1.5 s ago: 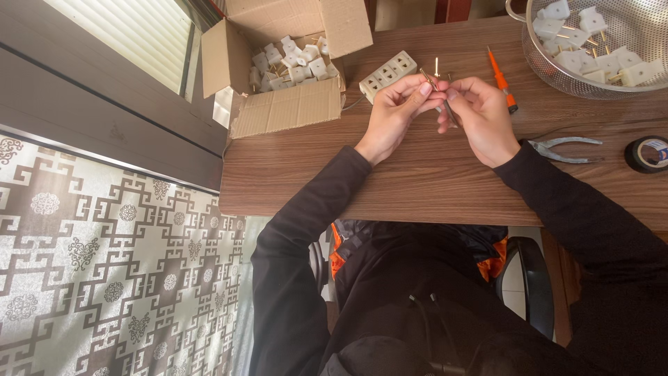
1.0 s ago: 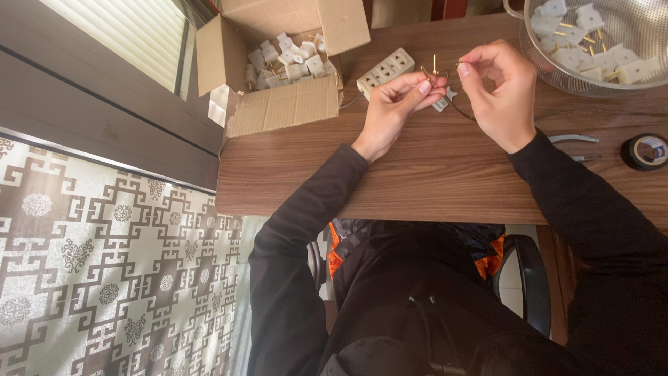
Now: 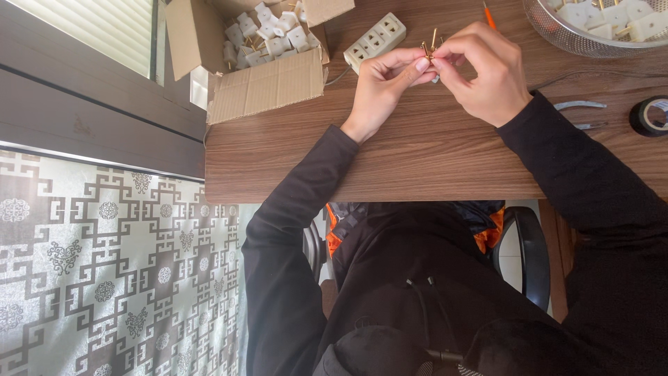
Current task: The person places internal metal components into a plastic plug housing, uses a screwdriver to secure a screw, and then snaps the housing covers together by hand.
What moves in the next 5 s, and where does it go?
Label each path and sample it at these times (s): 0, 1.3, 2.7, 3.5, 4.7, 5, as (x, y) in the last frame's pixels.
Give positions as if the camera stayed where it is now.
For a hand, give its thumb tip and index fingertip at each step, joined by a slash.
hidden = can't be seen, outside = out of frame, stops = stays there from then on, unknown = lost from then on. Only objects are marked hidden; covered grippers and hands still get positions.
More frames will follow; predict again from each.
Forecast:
left hand: (423, 66)/(430, 54) (426, 71)/(435, 63) (425, 70)/(433, 64) (426, 72)/(434, 63) (429, 75)/(436, 69) (427, 68)/(435, 63)
right hand: (436, 52)/(439, 55) (442, 50)/(439, 61) (434, 57)/(437, 59) (434, 57)/(436, 60) (441, 56)/(443, 68) (427, 61)/(447, 61)

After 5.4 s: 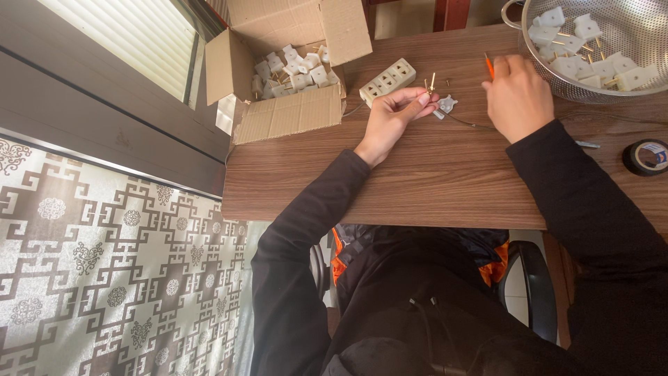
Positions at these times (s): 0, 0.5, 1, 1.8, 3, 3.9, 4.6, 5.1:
brass plug pins: (430, 85) (426, 83) (412, 75) (414, 75) (420, 86) (424, 86) (419, 85) (418, 85)
thin dark electrical cord: (473, 125) (473, 122) (459, 108) (467, 113) (467, 125) stops
orange screwdriver: (491, 69) (486, 70) (457, 80) (458, 80) (468, 88) (474, 85) stops
left hand: (426, 98)/(433, 94) (425, 97)/(431, 90) (411, 87)/(418, 81) (412, 86)/(420, 86) (417, 96)/(424, 93) (420, 98)/(427, 93) (416, 95)/(421, 90) (416, 95)/(420, 90)
right hand: (486, 84)/(501, 63) (496, 86)/(502, 80) (472, 82)/(458, 78) (478, 79)/(462, 76) (472, 89)/(469, 82) (466, 83)/(483, 81) (475, 77)/(487, 78) (475, 77)/(489, 80)

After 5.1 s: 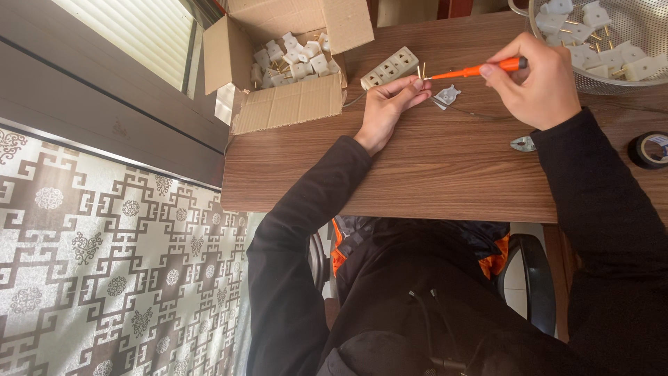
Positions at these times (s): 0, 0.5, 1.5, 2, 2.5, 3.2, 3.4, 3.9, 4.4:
thin dark electrical cord: (472, 114) (473, 115) (476, 109) (477, 115) (478, 119) (481, 113) (479, 110) (446, 92) (445, 95)
orange screwdriver: (480, 70) (479, 73) (478, 71) (476, 82) (487, 83) (489, 68) (489, 65) (501, 81) (501, 81)
left hand: (419, 84)/(424, 78) (421, 85)/(426, 79) (418, 79)/(427, 76) (422, 85)/(429, 80) (427, 91)/(432, 83) (426, 85)/(432, 80) (426, 81)/(427, 77) (426, 82)/(432, 72) (434, 90)/(431, 72)
right hand: (480, 65)/(496, 67) (478, 69)/(492, 68) (479, 72)/(481, 67) (471, 83)/(472, 79) (471, 81)/(478, 82) unknown

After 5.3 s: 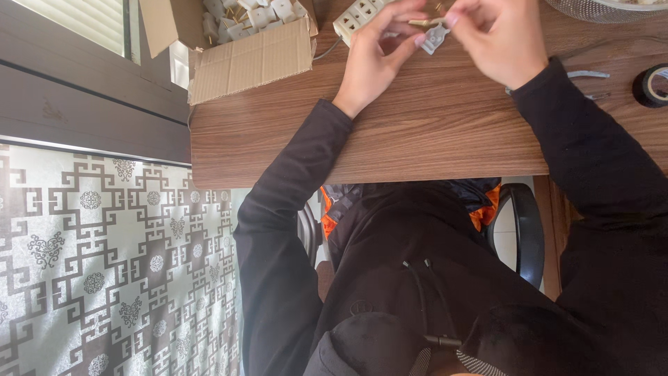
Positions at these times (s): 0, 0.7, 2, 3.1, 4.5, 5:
brass plug pins: (423, 22) (438, 5) (403, 47) (405, 62) hidden hidden
thin dark electrical cord: (447, 21) (592, 50) (530, 55) (532, 47) hidden hidden
white plug housing half: (437, 33) (405, 58) (416, 61) (414, 60) (411, 58) (408, 61)
left hand: (424, 38)/(424, 7) (389, 61)/(392, 49) (406, 60)/(407, 56) (406, 67)/(407, 64) (386, 55)/(401, 51) (413, 73)/(404, 50)
right hand: (450, 13)/(450, 26) (475, 0)/(475, 12) (422, 45)/(423, 51) (427, 53)/(427, 56) unknown

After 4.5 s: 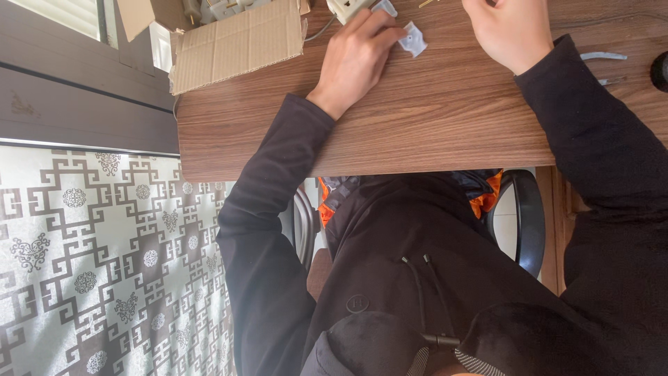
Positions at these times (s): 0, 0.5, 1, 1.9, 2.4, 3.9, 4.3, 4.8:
brass plug pins: hidden hidden (421, 19) (413, 38) (409, 36) (404, 45) (406, 47) (402, 53)
thin dark electrical cord: hidden hidden (573, 28) (564, 39) (566, 40) (550, 35) (547, 35) (544, 36)
white plug housing half: (412, 40) (409, 44) (412, 56) (418, 48) (418, 50) (417, 48) (411, 46) (410, 48)
left hand: (385, 36)/(401, 32) (413, 56)/(404, 30) (406, 33)/(396, 25) (417, 60)/(404, 50) (407, 45)/(407, 42) (405, 53)/(400, 54) (406, 54)/(400, 55) (401, 39)/(402, 34)

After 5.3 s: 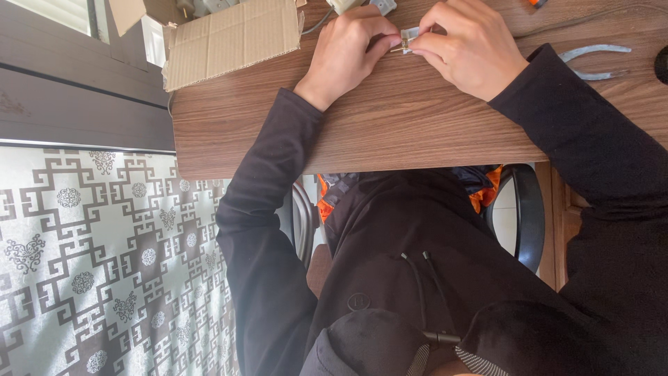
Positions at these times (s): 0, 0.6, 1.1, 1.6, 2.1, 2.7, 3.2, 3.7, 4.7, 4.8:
thin dark electrical cord: (548, 28) (548, 28) (549, 27) (550, 27) (551, 27) (550, 26) (552, 26) (443, 38) stops
left hand: (396, 36)/(395, 39) (398, 33)/(394, 35) (398, 37)/(395, 41) (397, 37)/(406, 34) (403, 53)/(404, 38) (402, 49)/(403, 36) (401, 60)/(405, 46) (401, 58)/(404, 44) (397, 64)/(402, 49) (397, 64)/(400, 51)
right hand: (412, 43)/(422, 47) (412, 45)/(423, 47) (413, 47)/(415, 47) (414, 47)/(424, 48) (416, 45)/(422, 46) (417, 45)/(416, 45) (418, 44)/(417, 46) outside (468, 17)/(450, 17) (469, 16)/(441, 10)

